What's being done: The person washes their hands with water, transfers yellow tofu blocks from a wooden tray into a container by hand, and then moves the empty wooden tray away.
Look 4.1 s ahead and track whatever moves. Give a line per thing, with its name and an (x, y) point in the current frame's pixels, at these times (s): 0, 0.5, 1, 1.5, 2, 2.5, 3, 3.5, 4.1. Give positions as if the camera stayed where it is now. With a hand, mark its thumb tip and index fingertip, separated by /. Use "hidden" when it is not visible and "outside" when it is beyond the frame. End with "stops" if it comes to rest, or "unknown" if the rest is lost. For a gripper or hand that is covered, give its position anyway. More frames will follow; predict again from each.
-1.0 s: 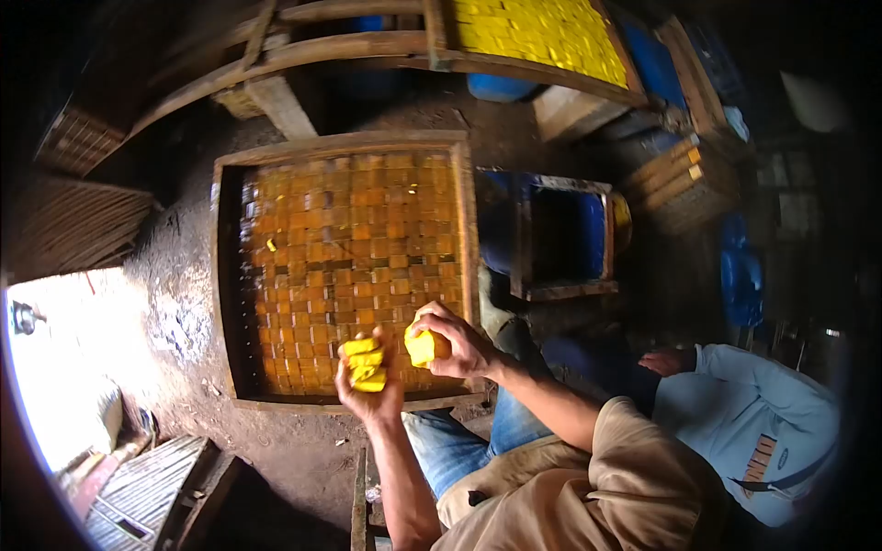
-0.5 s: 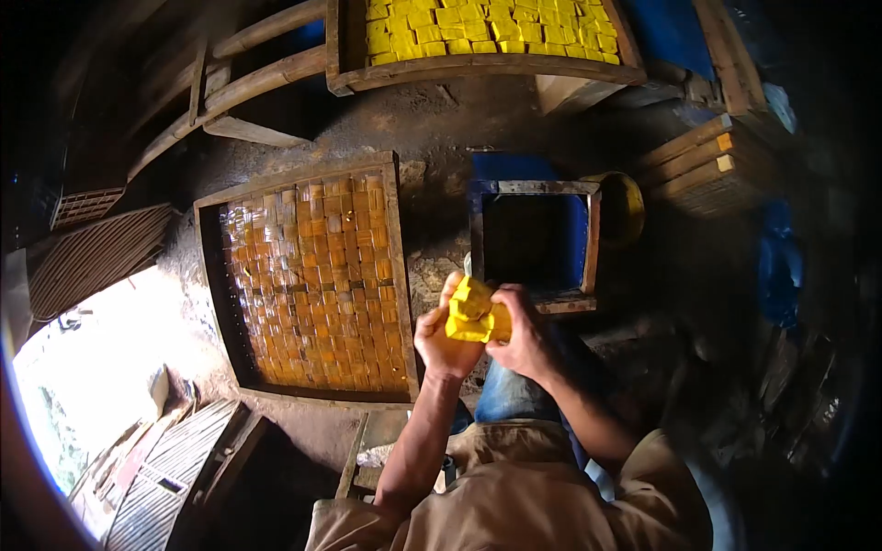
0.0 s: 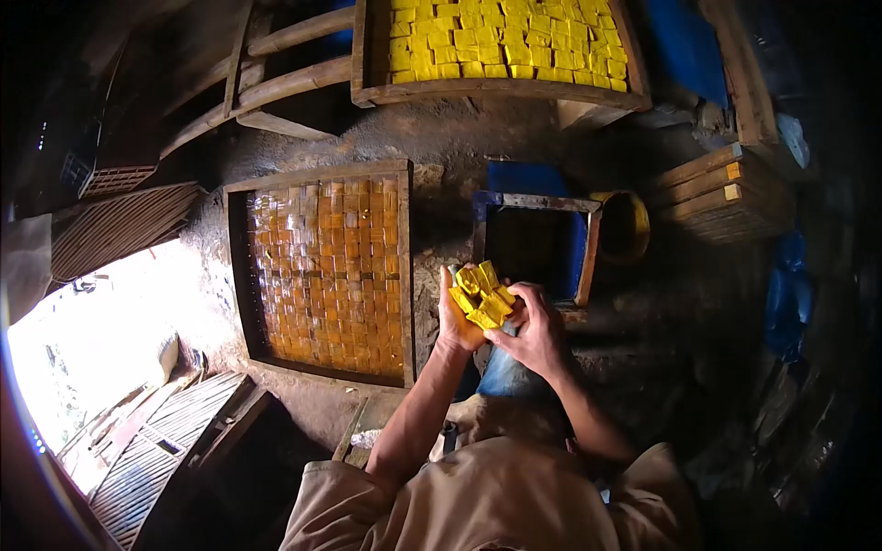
handful of yellow tofu blocks: (482, 295) (523, 344) (646, 331) (593, 315) (541, 258) hidden hidden hidden hidden
left hand: (445, 270)/(476, 265) (513, 293)/(547, 305) (613, 275)/(657, 286) (578, 306)/(593, 301) (509, 284)/(509, 278) (512, 294)/(507, 285) (512, 292)/(505, 284) (468, 359)/(468, 352) (344, 369)/(347, 367)
right hand: (489, 334)/(512, 289) (510, 351)/(529, 298) (674, 311)/(652, 285) (592, 310)/(583, 305) (535, 261)/(537, 254) (519, 239)/(518, 228) (532, 245)/(536, 239) (525, 302)/(524, 299) (396, 291)/(410, 283)

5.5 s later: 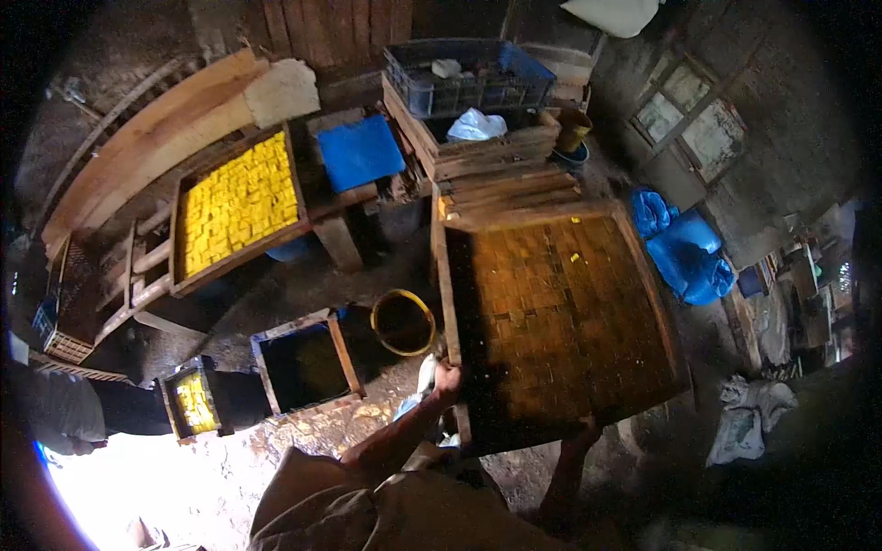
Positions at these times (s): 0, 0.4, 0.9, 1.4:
wooden tray with woven bamboo base: (558, 328) (564, 326) (539, 280) (532, 231)
left hand: (447, 357)/(452, 361) (485, 344)/(491, 348) (485, 300)/(487, 302) (472, 246)/(473, 245)
right hand: (590, 413)/(589, 407) (609, 362)/(611, 361) (563, 298)/(572, 297) (540, 232)/(538, 232)

